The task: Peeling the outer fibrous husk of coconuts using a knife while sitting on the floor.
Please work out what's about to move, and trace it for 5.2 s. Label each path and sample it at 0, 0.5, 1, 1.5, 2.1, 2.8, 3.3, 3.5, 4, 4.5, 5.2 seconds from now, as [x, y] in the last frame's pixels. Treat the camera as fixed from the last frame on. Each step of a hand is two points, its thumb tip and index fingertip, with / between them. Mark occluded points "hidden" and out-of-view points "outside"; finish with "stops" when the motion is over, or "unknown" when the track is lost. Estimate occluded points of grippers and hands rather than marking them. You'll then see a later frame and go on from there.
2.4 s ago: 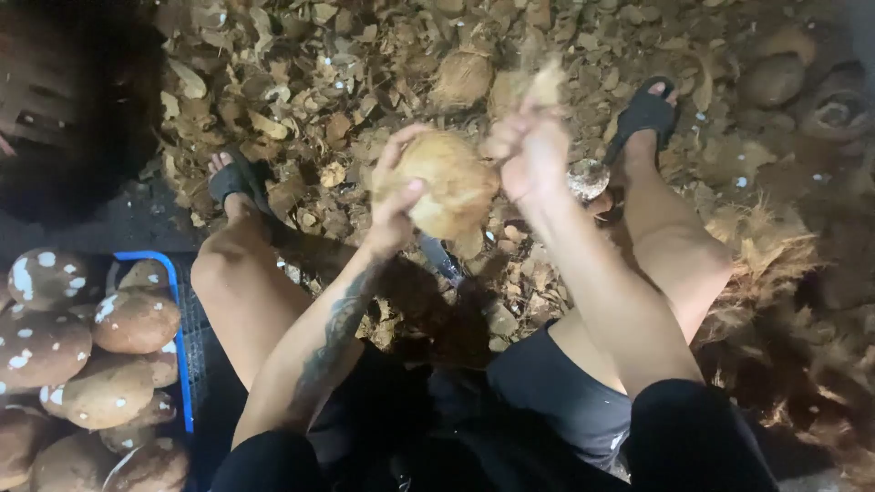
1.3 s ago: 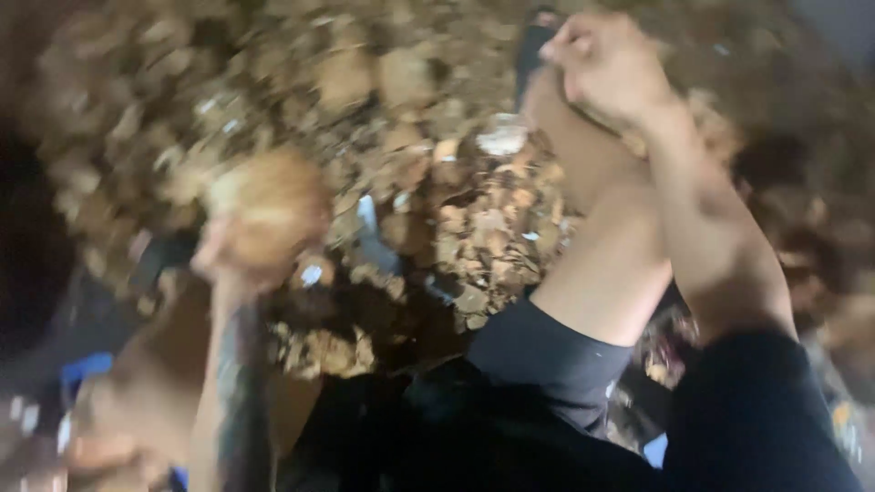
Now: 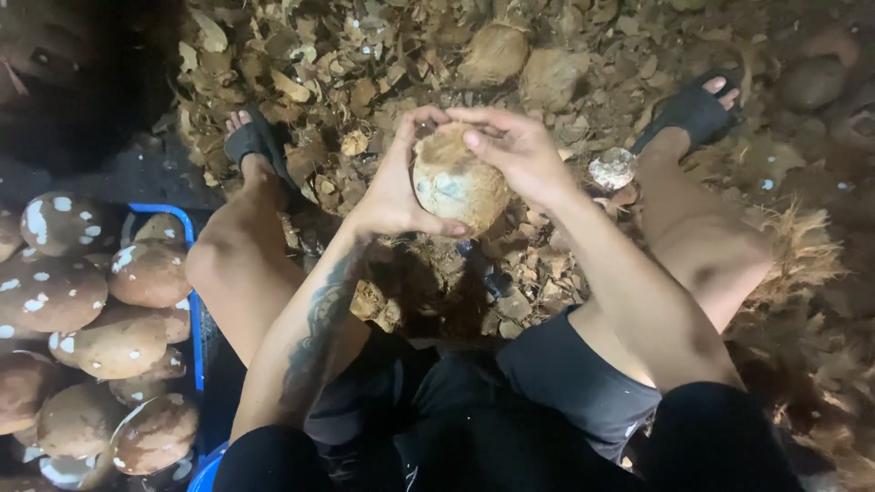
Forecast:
brown coconut: [459, 179] [495, 193] [471, 183] [373, 147] [447, 183] [361, 192] [398, 215] [390, 220] [396, 225] [399, 221] [405, 214]
curved knife: [484, 271] [484, 271] [484, 271] [484, 271] [484, 271] [469, 220] [511, 202] [584, 319] [555, 366] [556, 290] [478, 264]
tuft of husk fiber: [458, 139] [521, 61] hidden hidden hidden hidden hidden hidden hidden hidden hidden
left hand: [467, 230]/[447, 114] [496, 221]/[500, 150] [443, 170]/[492, 121] [336, 126]/[384, 107] [446, 169]/[433, 130] [311, 181]/[361, 168] [363, 183]/[398, 178] [358, 194]/[389, 187] [375, 195]/[394, 195] [373, 195]/[393, 186] [366, 189]/[398, 180]
right hand: [465, 136]/[457, 113] [552, 100]/[552, 102] [868, 183]/outside [764, 217]/[795, 218] [477, 158]/[481, 162] [481, 283]/[489, 265] [472, 270]/[479, 280] [467, 339]/[472, 342] [458, 357]/[462, 362] [473, 349]/[486, 358] [442, 380]/[458, 376]

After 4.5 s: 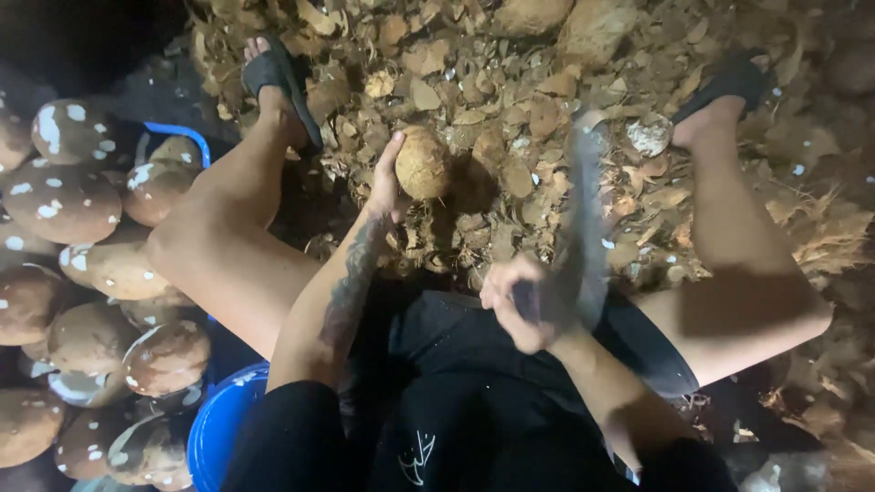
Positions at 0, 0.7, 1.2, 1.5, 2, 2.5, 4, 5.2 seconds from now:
brown coconut: [421, 163] [427, 156] [413, 156] [415, 163] [421, 171] [424, 173] [430, 184] [426, 158]
curved knife: [581, 246] [508, 211] [504, 221] [597, 308] [652, 315] [592, 215] [489, 221] [552, 275]
left hand: [398, 130]/[417, 125] [390, 123]/[423, 119] [365, 124]/[414, 124] [384, 132]/[412, 130] [400, 131]/[418, 132] [411, 147]/[427, 151] [420, 168]/[423, 135] [437, 152]/[414, 118]
right hand: [492, 295]/[504, 305] [462, 319]/[478, 316] [493, 273]/[502, 286] [491, 276]/[499, 272] [506, 278]/[512, 284] [512, 278]/[515, 288] [486, 282]/[499, 309] [498, 289]/[508, 306]

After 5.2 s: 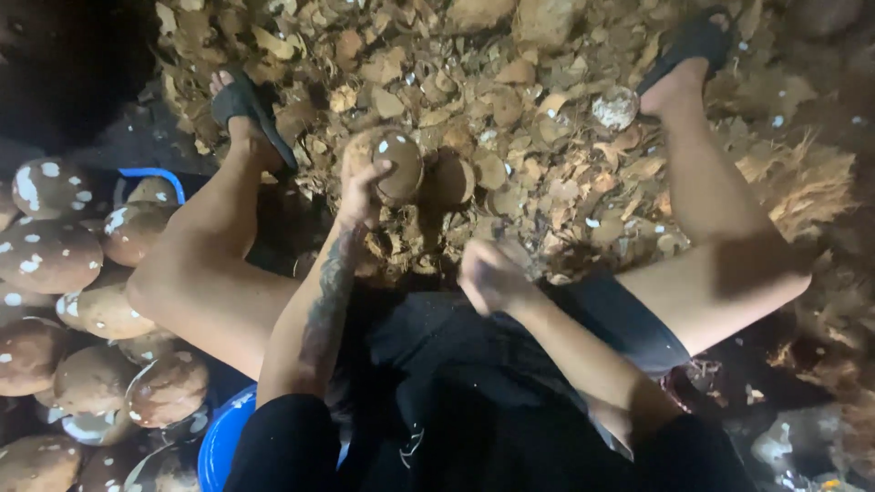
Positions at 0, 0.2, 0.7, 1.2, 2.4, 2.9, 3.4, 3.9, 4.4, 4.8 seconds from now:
brown coconut: [387, 167] [390, 164] [395, 161] [388, 164] [393, 169] [401, 186] [400, 185] [398, 178] [394, 178] [390, 183]
curved knife: [517, 267] [474, 237] [472, 243] [462, 249] [452, 217] [591, 383] [466, 224] [447, 221] [442, 213] [520, 237]
left hand: [394, 159]/[370, 129] [383, 159]/[365, 120] [380, 152]/[367, 129] [378, 154]/[364, 125] [370, 154]/[373, 139] [367, 156]/[397, 158] [374, 168]/[391, 137] [366, 155]/[392, 147] [370, 153]/[394, 154] [351, 154]/[379, 147]
right hand: [471, 287]/[483, 302] [472, 273]/[477, 292] [465, 273]/[467, 279] [459, 272]/[460, 279] [461, 285]/[470, 302] [478, 299]/[486, 300] [461, 307]/[463, 305] [457, 285]/[472, 299] [462, 276]/[475, 290] [473, 304]/[468, 300]

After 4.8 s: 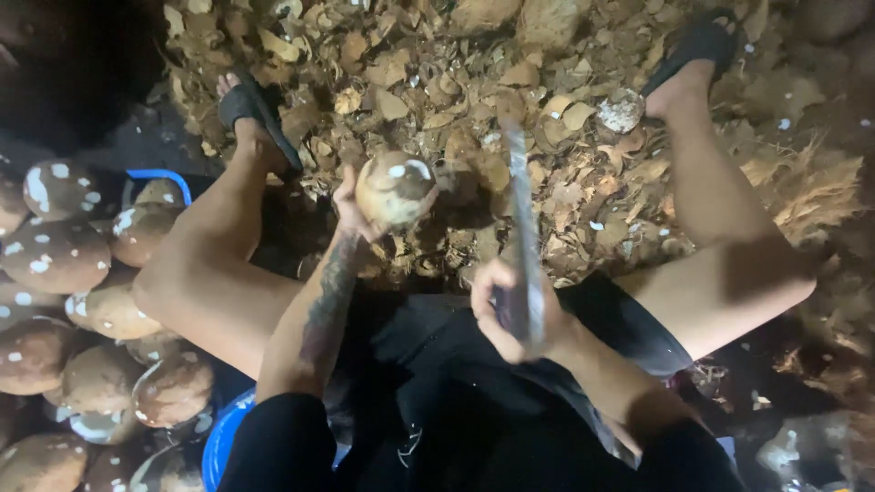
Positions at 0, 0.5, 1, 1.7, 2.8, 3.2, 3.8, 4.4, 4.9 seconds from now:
brown coconut: [396, 189] [395, 192] [391, 178] [138, 234] outside outside outside outside [258, 144]
curved knife: [524, 239] [445, 223] [441, 221] [312, 256] [253, 473] [256, 459] [255, 461] [218, 388] [426, 193]
left hand: [358, 160]/[385, 153] [360, 163]/[389, 161] [357, 163]/[386, 157] [56, 264]/[83, 213] outside outside outside outside [195, 145]/[228, 112]
right hand: [477, 305]/[473, 301] [462, 282]/[467, 286] [464, 276]/[467, 262] [408, 342]/[379, 329] [345, 456]/[337, 462] [353, 446]/[344, 453] [350, 450]/[343, 458] [332, 430]/[319, 431] [432, 280]/[427, 275]

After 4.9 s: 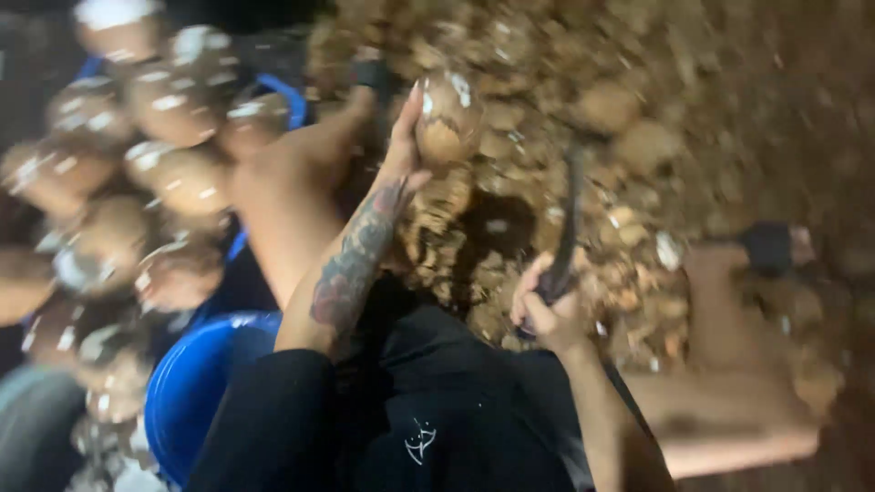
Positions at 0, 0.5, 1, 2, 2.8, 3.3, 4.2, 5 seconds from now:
brown coconut: [447, 120] [491, 201] [481, 221] [477, 228] [485, 220] [488, 223] [482, 217] [485, 209]
curved knife: [569, 225] [516, 252] [525, 256] [599, 427] [527, 291] [530, 287] [567, 325] [512, 260]
left hand: [414, 93]/[441, 87] [488, 179]/[487, 168] [470, 183]/[488, 202] [470, 188]/[486, 205] [471, 186]/[490, 198] [477, 189]/[491, 205] [475, 189]/[483, 195] [461, 171]/[486, 186]
right hand: [524, 295]/[529, 287] [505, 296]/[508, 306] [514, 308]/[520, 336] [524, 330]/[526, 323] [508, 313]/[505, 334] [517, 298]/[516, 334] [524, 313]/[529, 316] [498, 314]/[501, 322]

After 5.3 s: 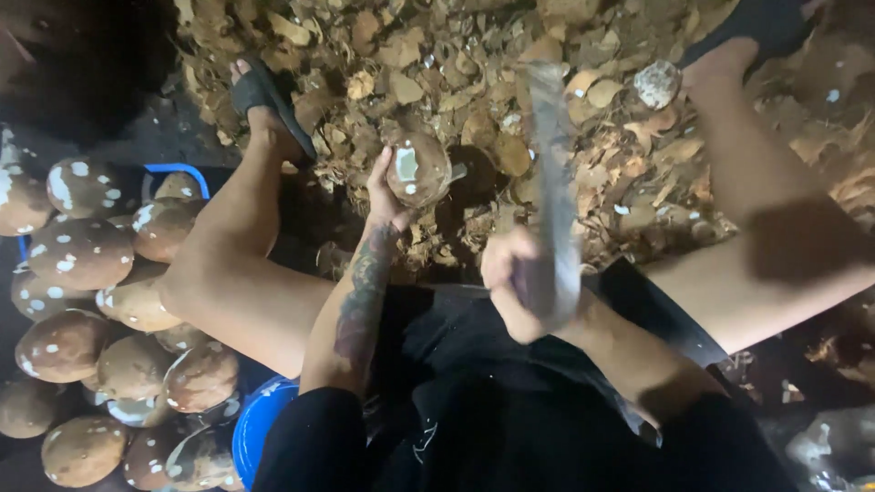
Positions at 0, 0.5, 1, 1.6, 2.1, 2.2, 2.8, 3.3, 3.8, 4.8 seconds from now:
brown coconut: [416, 168] [416, 172] [413, 174] [414, 174] [414, 170] [417, 168] [408, 159] [420, 160] [418, 161] [400, 157]
curved knife: [551, 205] [485, 187] [453, 214] [491, 220] [459, 210] [483, 209] [496, 195] [460, 199] [532, 133] [495, 225]
left hand: [381, 140]/[418, 141] [379, 142]/[412, 142] [382, 144]/[405, 143] [379, 139]/[411, 135] [384, 135]/[414, 141] [382, 135]/[413, 140] [362, 135]/[396, 133] [391, 132]/[412, 139] [376, 141]/[407, 135] [349, 142]/[384, 129]
right hand: [492, 274]/[494, 261] [485, 262]/[489, 256] [471, 267]/[480, 268] [489, 252]/[493, 225] [470, 249]/[478, 252] [481, 248]/[489, 260] [493, 244]/[496, 250] [471, 253]/[477, 256] [473, 229]/[485, 214] [485, 252]/[486, 254]

